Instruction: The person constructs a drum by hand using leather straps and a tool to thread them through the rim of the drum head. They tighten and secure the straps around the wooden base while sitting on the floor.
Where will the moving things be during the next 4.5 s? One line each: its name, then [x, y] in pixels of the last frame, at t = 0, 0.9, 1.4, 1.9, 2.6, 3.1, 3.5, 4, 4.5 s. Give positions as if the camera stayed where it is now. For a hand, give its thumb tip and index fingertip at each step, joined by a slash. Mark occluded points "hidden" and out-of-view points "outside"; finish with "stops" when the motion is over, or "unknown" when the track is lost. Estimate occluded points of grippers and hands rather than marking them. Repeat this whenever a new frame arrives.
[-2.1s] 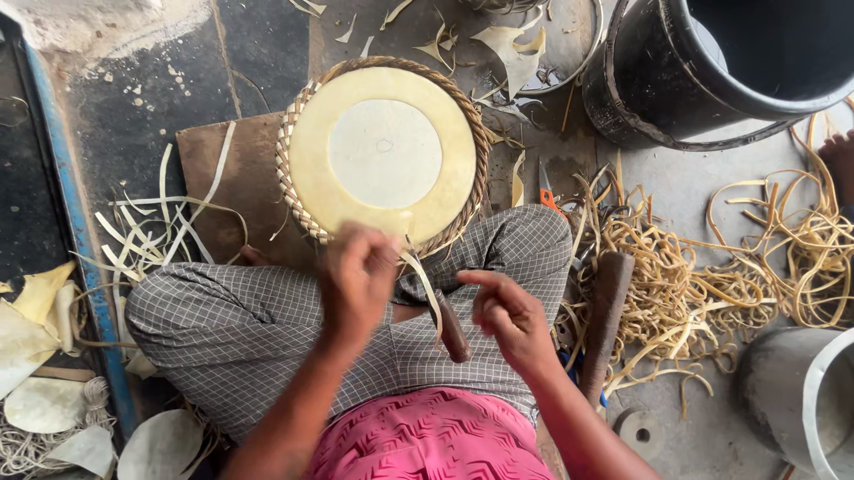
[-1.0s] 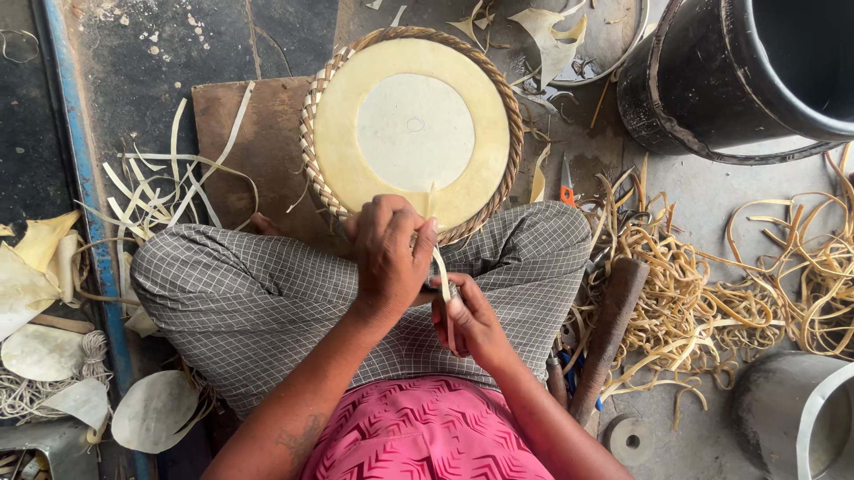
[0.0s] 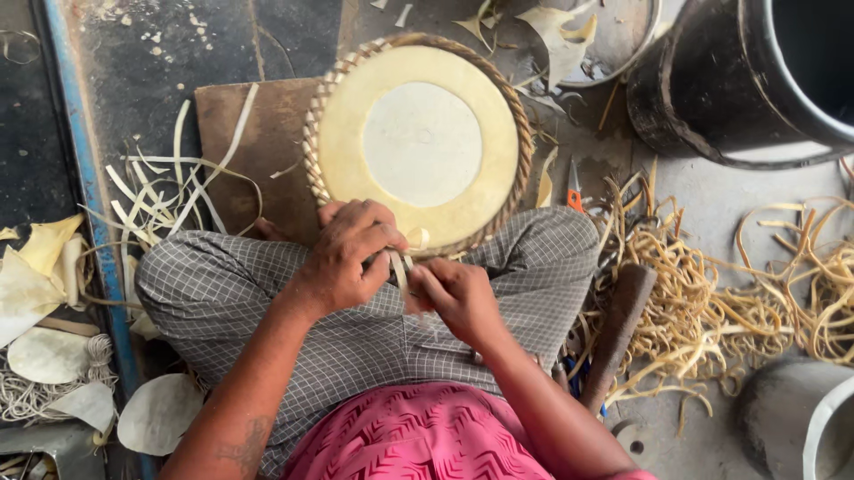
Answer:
drum with cream hide head and braided rim: [418, 147] [415, 149] [415, 139] [417, 131] [425, 128] [411, 157] [404, 152] stops
wooden-handled awl: [500, 360] [500, 360] [512, 303] [500, 223] [459, 227] [448, 283] stops
pale leather lacing strap: [407, 267] [445, 294] [553, 162] stops
pale leather lacing strap: [396, 271] [396, 271] [396, 271] [396, 271] [396, 271] [480, 287] [453, 287] [456, 239] [418, 208]
left hand: [386, 256]/[399, 247] [403, 248]/[399, 239] [445, 119]/[421, 113] [451, 97]/[422, 109] [457, 136]/[437, 141] [434, 204]/[434, 197] [428, 220]/[438, 215] [429, 201]/[416, 201] [452, 220]/[451, 195]
right hand: [421, 279]/[424, 295] [499, 351]/[497, 337] [512, 333]/[510, 284] [499, 237]/[507, 196] [452, 257]/[468, 207] [459, 279]/[463, 248] [465, 260]/[456, 261] [481, 244]/[484, 234] [453, 221]/[458, 195]

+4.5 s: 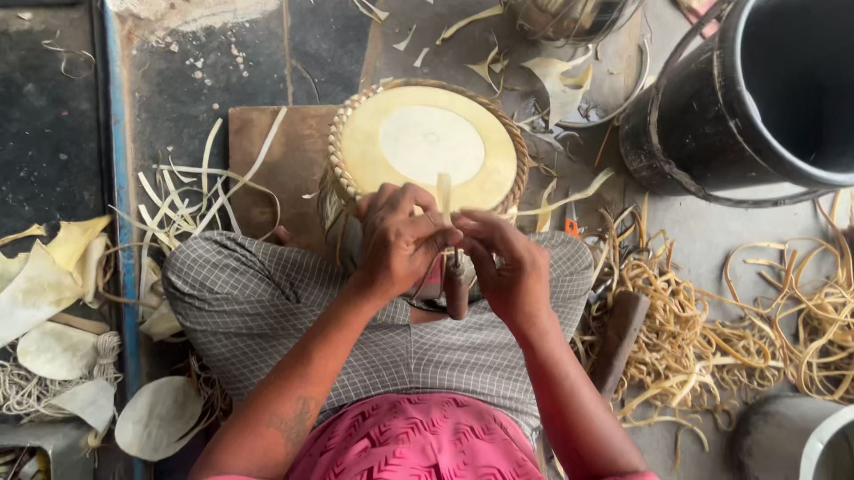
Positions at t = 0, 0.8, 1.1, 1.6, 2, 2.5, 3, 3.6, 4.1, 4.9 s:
drum with cream hide head and braided rim: [424, 171] [426, 175] [427, 175] [423, 175] [405, 181] [414, 173] [420, 164] [411, 159] [436, 154] [417, 154]
wooden-handled awl: [455, 287] [455, 287] [458, 289] [459, 291] [495, 379] [497, 359] [497, 359] [487, 348] [547, 303] [506, 259]
pale leather lacing strap: [444, 200] [436, 195] [440, 193] [447, 177] [453, 207] [460, 243] [462, 257] [461, 261] [461, 261] hidden
left hand: [464, 236]/[464, 214] [448, 224]/[435, 215] [446, 223]/[434, 214] [462, 235]/[454, 210] [430, 195]/[422, 189] [451, 233]/[454, 220] [449, 243]/[447, 220] [445, 222]/[446, 192] [457, 154]/[451, 155] [464, 194]/[432, 164]
right hand: [464, 239]/[470, 216] [455, 296]/[482, 274] [445, 303]/[469, 277] [448, 297]/[466, 273] [475, 375]/[476, 348] [466, 253]/[475, 236] [466, 286]/[480, 292] [487, 365]/[481, 332] [549, 321]/[546, 292] [489, 277]/[501, 235]

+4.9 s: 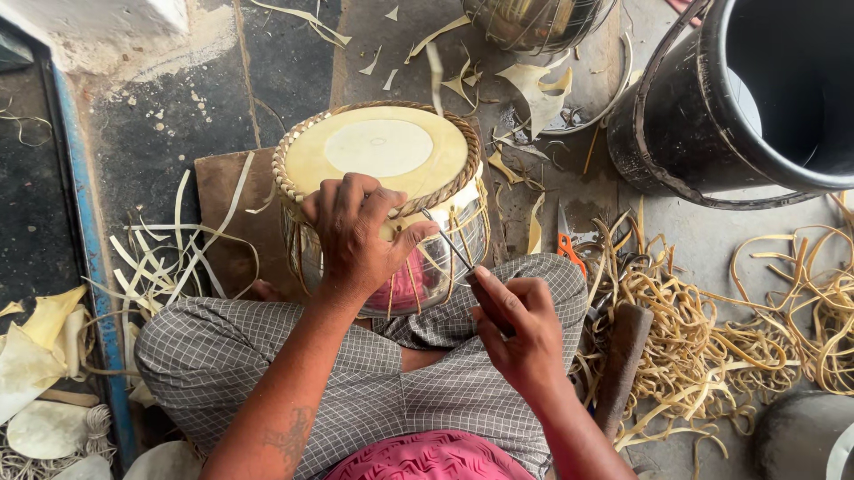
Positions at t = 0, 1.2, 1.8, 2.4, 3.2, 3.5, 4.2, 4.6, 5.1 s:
drum with cream hide head and braided rim: [383, 193] [381, 198] [384, 206] [385, 220] [386, 217] [391, 215] [388, 214] [389, 214] [384, 207]
wooden-handled awl: [488, 297] [441, 339] [441, 339] [441, 339] [445, 344] [438, 349] [433, 339] [434, 338] [447, 321]
pale leather lacing strap: [435, 77] [510, 266] [471, 301] [411, 263] [407, 255] [398, 254] [401, 248] [402, 248] [413, 231]
left hand: [438, 230]/[401, 200] [433, 271]/[426, 268] [427, 272]/[421, 271] [432, 284]/[420, 267] [418, 266]/[404, 264] [417, 264]/[401, 265] [425, 266]/[411, 271] [427, 267]/[411, 272] [442, 276]/[428, 261]
right hand: [475, 312]/[482, 270] [514, 269]/[471, 293] [498, 319]/[487, 318] [455, 287]/[432, 263] [436, 354]/[433, 327] [429, 354]/[426, 329] [418, 351]/[425, 316] [418, 349]/[425, 317] [420, 334]/[445, 308]

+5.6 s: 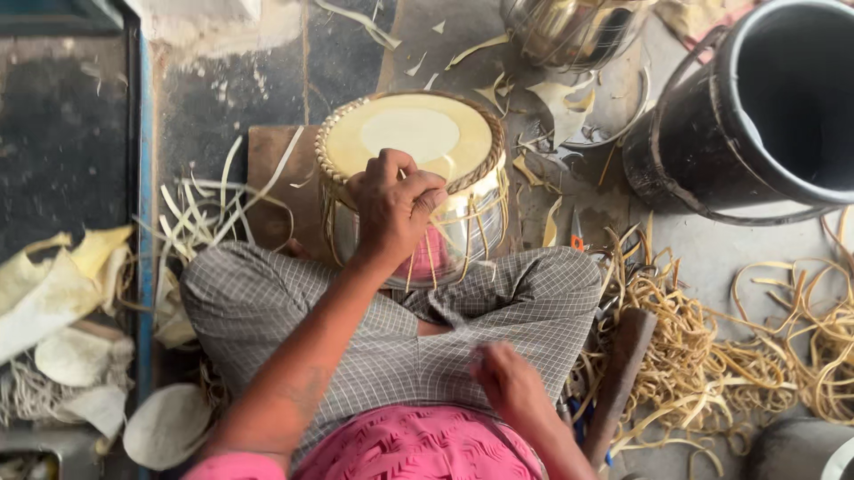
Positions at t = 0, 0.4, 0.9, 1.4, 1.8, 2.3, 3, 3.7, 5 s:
drum with cream hide head and braided rim: [412, 180] [394, 167] [423, 159] [409, 156] [429, 136] [407, 152] [424, 111] [389, 89] [414, 163]
wooden-handled awl: [478, 357] [503, 363] [503, 363] [503, 363] [503, 363] [503, 363] [585, 194] [406, 128] [415, 169]
pale leather lacing strap: [457, 195] [463, 191] [448, 248] [468, 237] [474, 254] [453, 285] stops
left hand: [451, 194]/[446, 183] [455, 219]/[457, 208] [448, 228]/[445, 229] [455, 233]/[450, 208] [456, 243]/[455, 233] [453, 243]/[454, 223] [430, 249]/[433, 231] [412, 228]/[417, 208] [392, 285]/[400, 292]
right hand: [475, 363]/[482, 348] [471, 244]/[475, 236] [449, 280]/[455, 273] [486, 248]/[481, 252] [498, 281]/[500, 283] [499, 357]/[504, 341] [630, 203]/[623, 177] [426, 168]/[426, 184] [421, 342]/[418, 345]

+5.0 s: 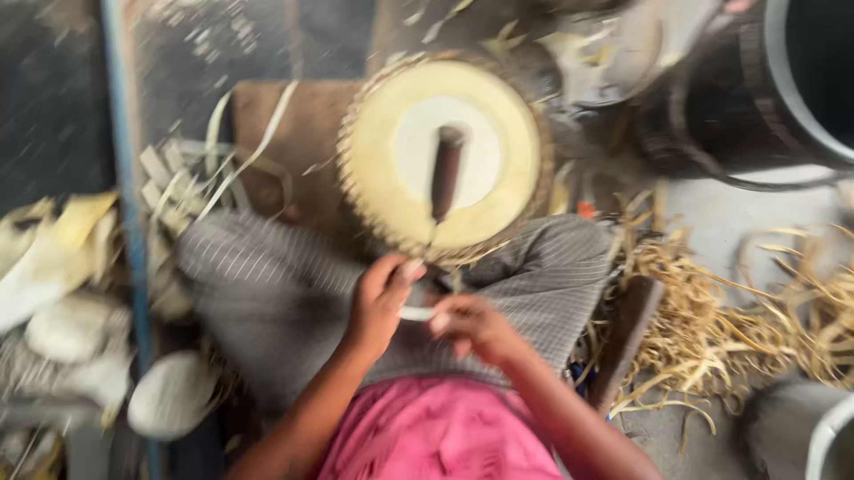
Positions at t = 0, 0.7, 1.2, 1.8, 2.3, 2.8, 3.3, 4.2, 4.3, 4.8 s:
drum with cream hide head and braided rim: [443, 160] [443, 160] [443, 160] [443, 160] [443, 160] [465, 154] [466, 156] [509, 158] [502, 160] [497, 144]
wooden-handled awl: [446, 176] [446, 176] [446, 176] [474, 183] [475, 181] [476, 185] [700, 78] [487, 357] stops
pale leather lacing strap: [416, 313] [441, 283] [433, 281] [440, 285] [442, 275] [444, 281] [478, 264] [540, 230] [541, 231] [524, 226]
left hand: [413, 263]/[420, 269] [464, 297]/[470, 279] [436, 259]/[441, 258] [457, 268]/[450, 266] [454, 255]/[456, 255] [458, 263]/[428, 257] [464, 263]/[456, 260] [466, 263]/[468, 242] [475, 260]/[469, 236] [478, 239]/[468, 231]
right hand: [438, 320]/[435, 322] [464, 291]/[464, 282] [465, 165]/[510, 104] [460, 117]/[464, 113] [487, 112]/[489, 104] [485, 134]/[493, 110] [695, 63]/[701, 36] [513, 228]/[513, 226] [502, 235]/[509, 227] [545, 195]/[523, 200]

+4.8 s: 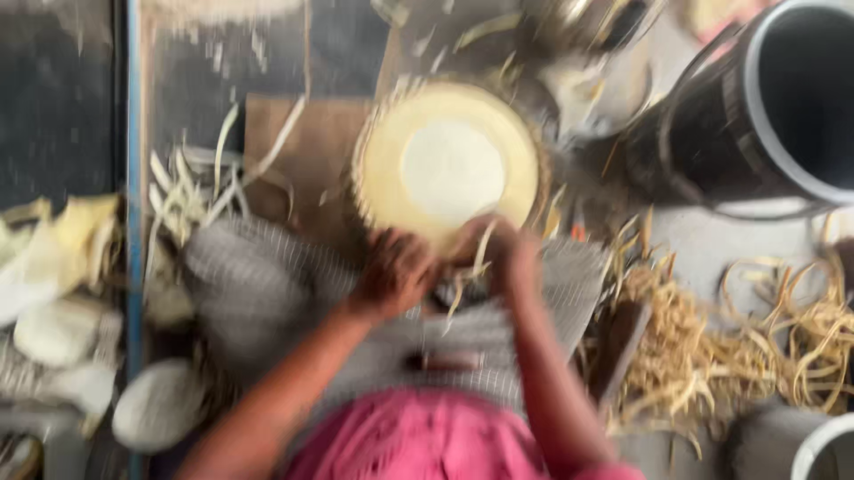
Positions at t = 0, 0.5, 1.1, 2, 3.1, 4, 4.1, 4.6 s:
drum with cream hide head and braided rim: [450, 173] [450, 174] [450, 168] [453, 167] [465, 199] stops
wooden-handled awl: [447, 360] [434, 362] [554, 177] [462, 193] [466, 211] [466, 211] [466, 211] [451, 216]
pale leather lacing strap: [455, 296] [455, 296] [455, 296] [455, 296] [434, 330] [433, 320] [430, 310] [426, 307]
pale leather lacing strap: [482, 249] [479, 240] [475, 228] hidden hidden hidden hidden hidden
left hand: [441, 263]/[431, 256] [441, 283]/[436, 268] [444, 293]/[452, 269] [439, 288]/[439, 267] [437, 320]/[431, 313] [443, 327]/[448, 317] [431, 314]/[441, 309] [432, 295]/[434, 294]
right hand: [501, 222]/[481, 227] [444, 382]/[442, 360] [596, 200]/[604, 177] [471, 152]/[457, 175] [420, 362]/[415, 365] [456, 329]/[466, 327] [470, 306]/[475, 300] [439, 141]/[432, 142]

